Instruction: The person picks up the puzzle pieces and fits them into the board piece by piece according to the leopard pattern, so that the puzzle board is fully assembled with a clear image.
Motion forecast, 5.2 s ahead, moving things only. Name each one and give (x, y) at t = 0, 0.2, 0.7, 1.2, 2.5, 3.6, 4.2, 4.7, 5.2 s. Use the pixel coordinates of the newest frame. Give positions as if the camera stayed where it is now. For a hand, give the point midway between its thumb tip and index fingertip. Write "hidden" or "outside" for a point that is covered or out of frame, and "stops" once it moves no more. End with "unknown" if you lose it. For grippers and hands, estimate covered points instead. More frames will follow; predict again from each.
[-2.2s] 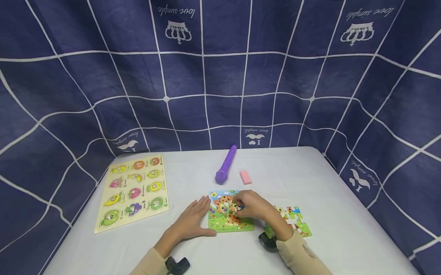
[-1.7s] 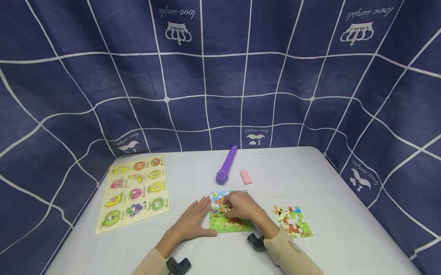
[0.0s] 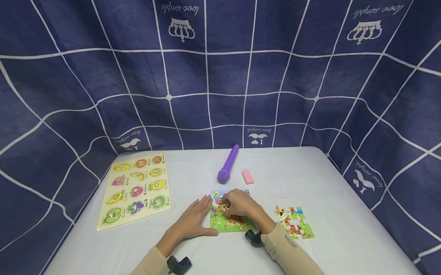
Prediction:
right hand: (220, 213) (219, 214) (220, 214) (219, 212) (223, 212) (259, 214) (280, 217) (284, 218) (284, 218)

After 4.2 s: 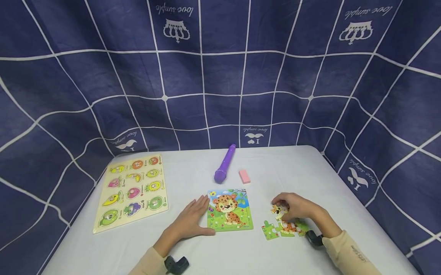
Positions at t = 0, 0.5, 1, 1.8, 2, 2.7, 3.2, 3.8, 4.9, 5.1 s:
puzzle piece with leopard face: (279, 211) (279, 211) (280, 211) (279, 207) (278, 207) (275, 207) (264, 205) (244, 204) (230, 207) (229, 208)
right hand: (277, 215) (280, 216) (281, 216) (281, 211) (281, 210) (278, 210) (264, 209) (245, 208) (229, 209) (228, 210)

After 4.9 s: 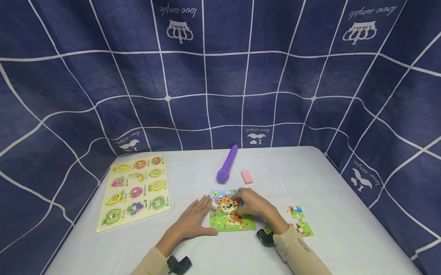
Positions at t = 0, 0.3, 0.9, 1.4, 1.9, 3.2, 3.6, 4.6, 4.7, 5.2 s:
right hand: (231, 209) (231, 210) (230, 212) (229, 211) (228, 211) (231, 213) (247, 213) (292, 216) (297, 217) (301, 218)

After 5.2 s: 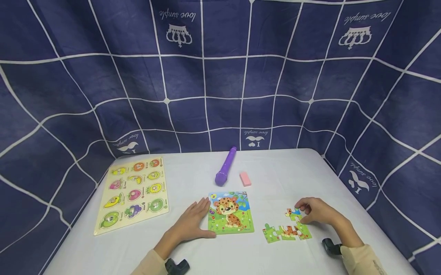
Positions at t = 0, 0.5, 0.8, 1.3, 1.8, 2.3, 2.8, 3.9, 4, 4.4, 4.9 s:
puzzle piece with blue pond: (294, 215) (294, 214) (294, 214) (295, 214) (293, 214) (292, 209) (290, 209) (266, 206) (264, 205) (247, 207) (243, 208)
right hand: (299, 220) (300, 221) (300, 221) (299, 220) (299, 220) (297, 215) (296, 216) (271, 211) (268, 210) (252, 211) (244, 213)

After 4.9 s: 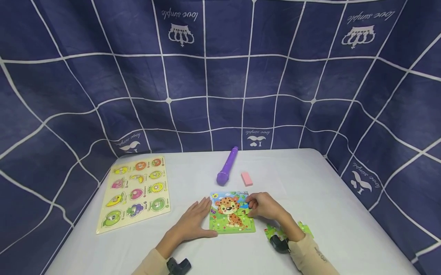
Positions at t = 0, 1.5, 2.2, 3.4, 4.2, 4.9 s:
right hand: (245, 213) (243, 214) (243, 214) (247, 214) (264, 227) (271, 237)

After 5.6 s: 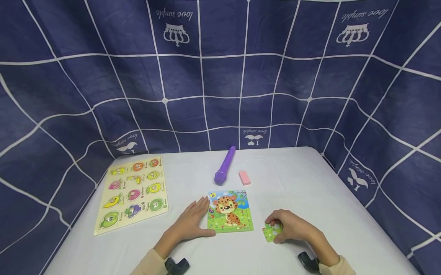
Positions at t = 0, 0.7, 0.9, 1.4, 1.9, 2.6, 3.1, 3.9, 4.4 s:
green grass corner puzzle piece: (271, 232) (267, 221) (266, 220) (262, 219) (234, 217) (215, 222) stops
right hand: (269, 238) (266, 225) (265, 223) (261, 223) (233, 221) (215, 224) (213, 225) (215, 225) (231, 227)

